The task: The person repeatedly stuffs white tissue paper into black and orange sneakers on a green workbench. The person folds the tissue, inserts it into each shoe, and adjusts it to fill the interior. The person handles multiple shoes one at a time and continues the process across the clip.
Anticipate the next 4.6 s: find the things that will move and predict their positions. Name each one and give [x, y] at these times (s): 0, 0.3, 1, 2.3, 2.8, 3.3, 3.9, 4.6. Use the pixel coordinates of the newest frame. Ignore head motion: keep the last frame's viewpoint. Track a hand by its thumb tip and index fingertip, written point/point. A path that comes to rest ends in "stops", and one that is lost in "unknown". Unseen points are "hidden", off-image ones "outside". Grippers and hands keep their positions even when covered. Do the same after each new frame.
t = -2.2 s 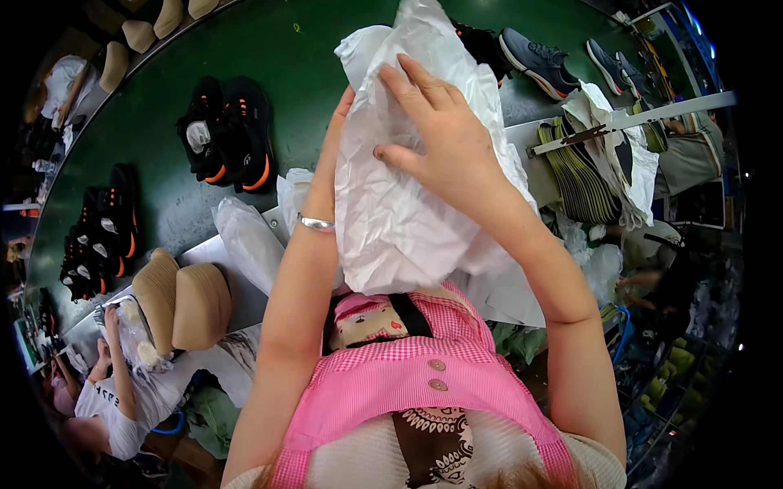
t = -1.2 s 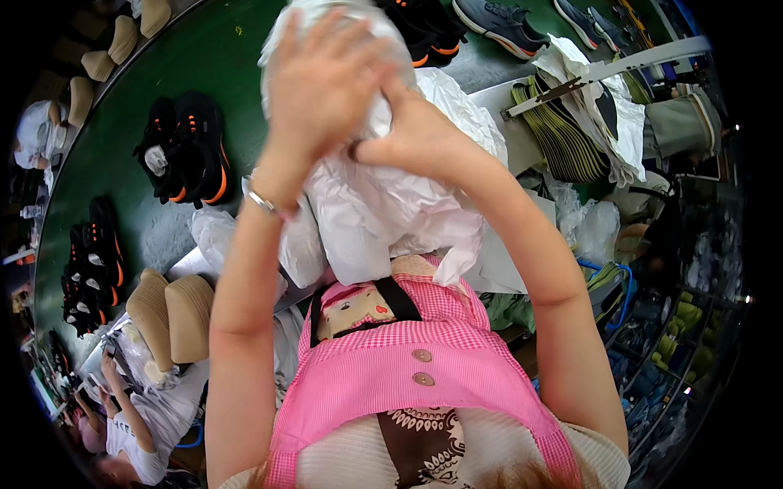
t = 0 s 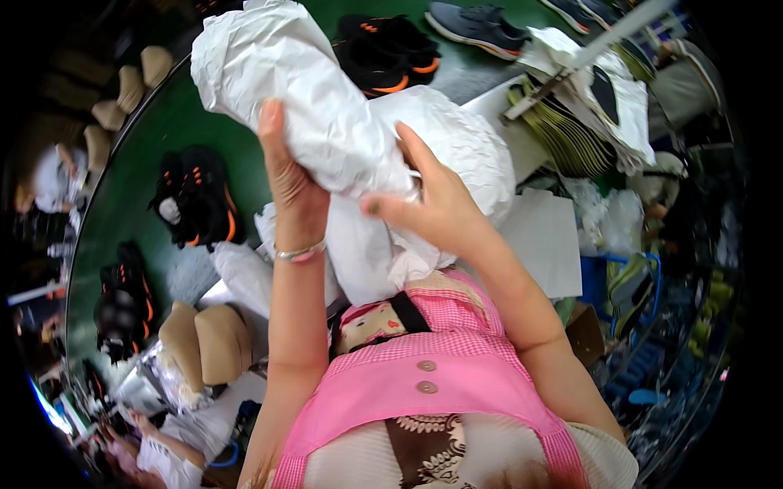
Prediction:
white tissue paper sheet: [306, 110] [255, 125] [303, 131] [230, 231] [235, 162] [232, 174] [230, 176] [234, 170]
black and orange sneaker: [212, 196] [212, 196] [212, 196] [212, 196] [240, 187] [250, 165] stops
left hand: [265, 100]/[292, 75] [217, 113]/[255, 74] [339, 172]/[303, 147] [221, 207]/[234, 212] [221, 181]/[217, 166] [246, 150]/[244, 149] [248, 151]/[245, 152] [242, 170]/[223, 143]
right hand: [368, 201]/[404, 130] [395, 186]/[376, 151] [401, 135]/[364, 139] [288, 238]/[274, 192] [305, 174]/[319, 126] [289, 184]/[310, 141] [265, 180]/[273, 133] [261, 174]/[266, 143]

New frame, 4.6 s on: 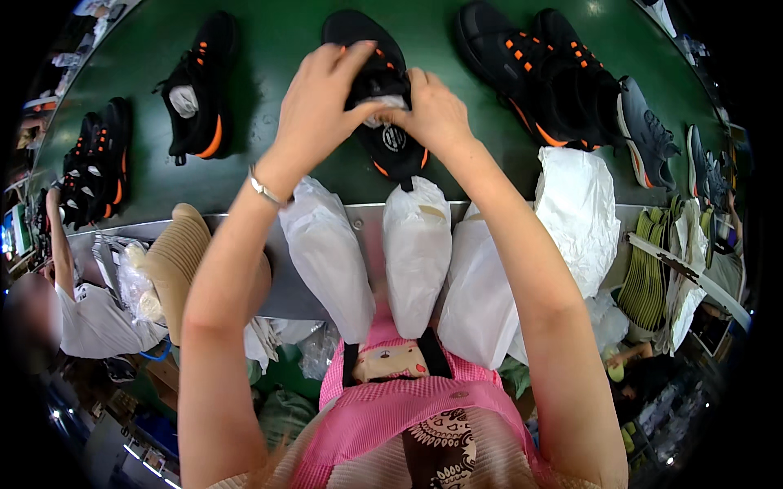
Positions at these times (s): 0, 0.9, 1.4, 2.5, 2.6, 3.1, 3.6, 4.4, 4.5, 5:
white tissue paper sheet: [383, 108] [300, 93] stops
black and orange sneaker: [377, 95] [316, 86] stops
black and orange sneaker: [511, 76] [497, 66] [488, 103] stops
white paper-covered shoe form: [328, 259] [328, 259] [353, 268] [347, 294] [357, 296] [515, 191] hidden hidden hidden hidden
white tissue paper sheet: [576, 218] [576, 218] [576, 218] [576, 218] [576, 218] [645, 273] [616, 275] [604, 290] [591, 291] [632, 278]
left hand: [373, 98]/[373, 42] [282, 80]/[271, 74] [327, 213]/[321, 195] [342, 272]/[344, 240] [368, 311]/[369, 281] [576, 235]/[566, 198] [628, 243]/[628, 220] [636, 327]/[658, 295] [638, 280]/[668, 242] [660, 244]/[648, 205]
right hand: [383, 113]/[412, 74] [508, 75]/[532, 77] [355, 221]/[357, 193] [400, 229]/[430, 188] [525, 161]/[586, 151] [682, 250]/[670, 242] [678, 283]/[677, 216] [598, 270]/[628, 208] [602, 275]/[636, 210] [653, 281]/[656, 208]

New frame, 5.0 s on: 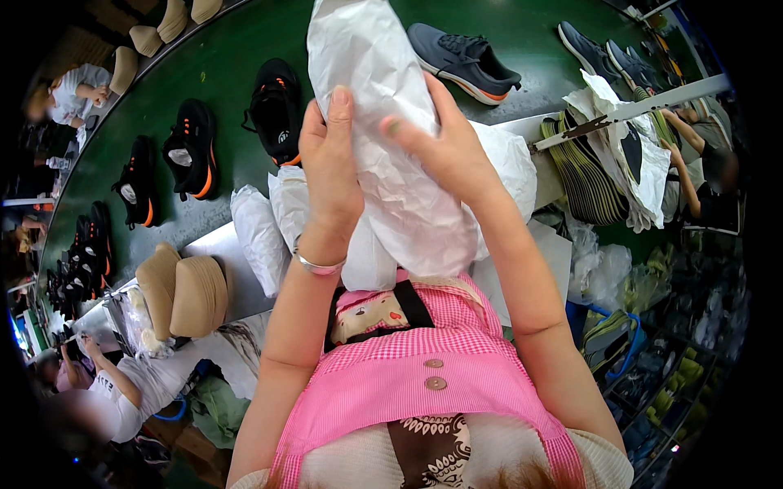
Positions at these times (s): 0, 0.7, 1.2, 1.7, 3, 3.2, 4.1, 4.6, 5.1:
black and orange sneaker: [276, 112] [276, 112] [276, 112] [276, 112] [276, 112] [223, 104] [230, 113] stops
white tissue paper sheet: [391, 141] [357, 146] [311, 112] [327, 118] [285, 148] [280, 139] [275, 115] [271, 120] [260, 123]
left hand: [339, 89]/[354, 78] [295, 99]/[318, 78] [252, 128]/[273, 84] [318, 145]/[320, 108] [259, 128]/[250, 115] [261, 112]/[262, 100] [261, 102]/[265, 93] [262, 107]/[266, 98] [252, 112]/[240, 92]
right hand: [388, 121]/[415, 76] [403, 227]/[411, 160] [381, 156]/[382, 130] [431, 118]/[383, 116] [308, 171]/[334, 127] [301, 151]/[325, 117] [280, 120]/[291, 97] [278, 140]/[287, 118] [271, 115]/[279, 103]

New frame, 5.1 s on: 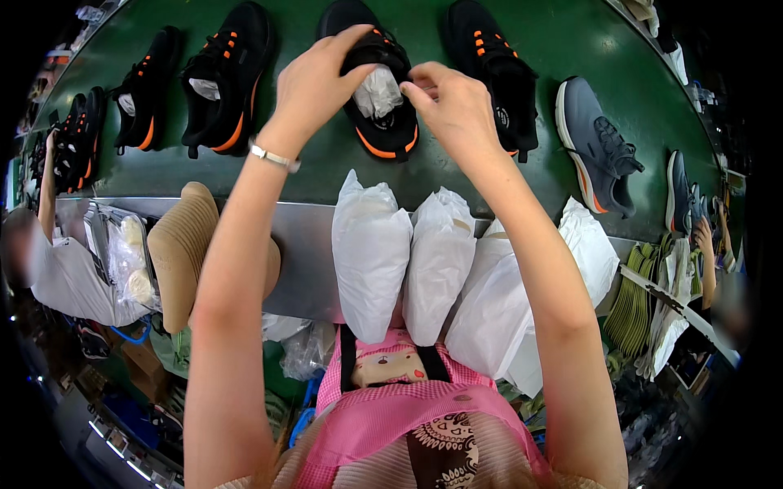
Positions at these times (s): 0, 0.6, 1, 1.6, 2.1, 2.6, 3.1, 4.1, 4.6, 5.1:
black and orange sneaker: [371, 81] [331, 81] [315, 83] [273, 79] [275, 79] [257, 90] stops
black and orange sneaker: [494, 76] [494, 76] [494, 76] [494, 76] [494, 76] [424, 101] stops
gray sneaker with white sole: [597, 145] [597, 145] [597, 145] [678, 162] [689, 185] [689, 185] hidden hidden hidden hidden
white tissue paper sheet: [378, 92] [328, 89] [306, 87] [252, 82] [262, 80] [249, 101] stops
white paper-covered shoe form: [439, 267] [439, 267] [439, 267] [439, 267] [439, 267] [439, 267] [383, 291] [435, 334] [576, 297] [558, 300]
white tissue paper sheet: [587, 251] [587, 251] [587, 251] [587, 251] [587, 251] [587, 251] [587, 251] [553, 282] [541, 271] [594, 217]
left hand: [372, 67]/[366, 26] [325, 100]/[303, 97] [307, 89]/[284, 89] [260, 81]/[239, 78] [266, 84]/[244, 90] [276, 128]/[271, 105] [372, 205]/[384, 192] [383, 306]/[386, 270] [513, 223]/[509, 191] [589, 246]/[591, 190]
right hand: [402, 91]/[418, 77] [339, 96]/[361, 80] [513, 96]/[529, 99] [676, 193]/[683, 195] [605, 153]/[607, 141] [470, 157]/[478, 140] [381, 257]/[401, 226] [553, 222]/[560, 222] [598, 265]/[592, 268] [596, 392]/[623, 399]

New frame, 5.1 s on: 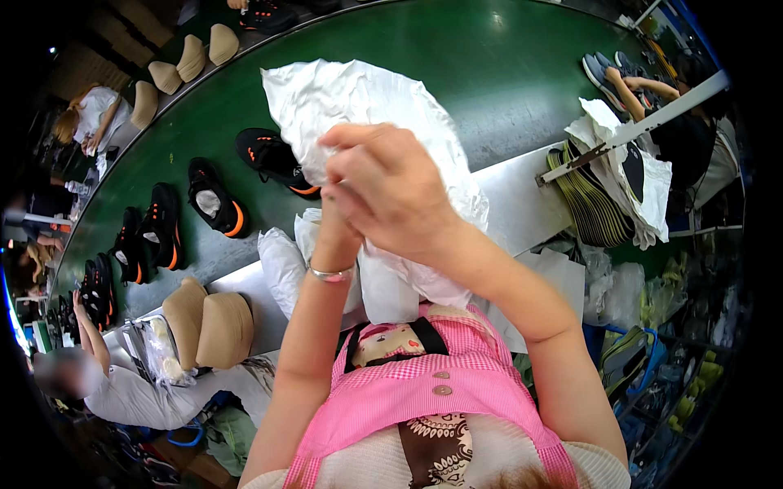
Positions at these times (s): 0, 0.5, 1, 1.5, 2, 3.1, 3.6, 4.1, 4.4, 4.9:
black and orange sneaker: [278, 161] [278, 161] [278, 161] [278, 161] [278, 161] [278, 161] [278, 161] [278, 161] [278, 161] [228, 189]
white tissue paper sheet: [379, 141] [393, 201] [434, 215] [303, 245] [325, 192] [291, 181] [279, 182] [307, 176] [283, 191] [298, 204]
left hand: [357, 152]/[358, 131] [362, 180]/[363, 152] [304, 183]/[360, 149] [233, 221]/[268, 190] [295, 197]/[304, 168] [217, 208]/[240, 166] [249, 250]/[249, 204] [297, 224]/[300, 192] [259, 217]/[272, 196] [226, 188]/[207, 176]
right hand: [339, 188]/[338, 172] [342, 140]/[348, 83] [350, 165]/[362, 116] [270, 204]/[291, 175] [303, 182]/[352, 134] [358, 253]/[356, 219] [405, 205]/[340, 210] [385, 173]/[359, 181] [305, 239]/[327, 184] [279, 220]/[284, 177]

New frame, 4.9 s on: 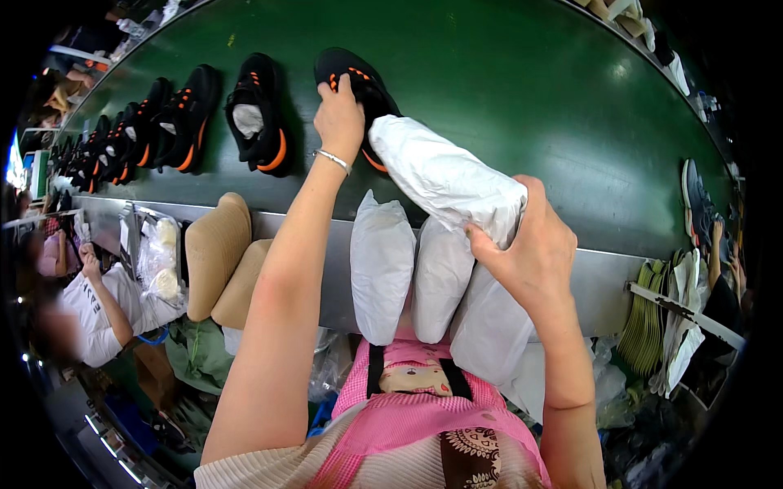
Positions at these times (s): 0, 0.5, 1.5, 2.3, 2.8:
black and orange sneaker: [361, 104] [405, 116] [397, 114] [398, 116] [384, 118]
white tissue paper sheet: [447, 178] [466, 148] [397, 120] [392, 122] [367, 90]
left hand: [363, 103]/[345, 75] [413, 107]/[414, 83] [401, 97]/[396, 91] [386, 120]/[376, 70] [370, 94]/[358, 59]
right hand: [479, 228]/[519, 186] [492, 166]/[530, 150] [399, 140]/[413, 106] [397, 123]/[413, 92] [385, 99]/[392, 85]

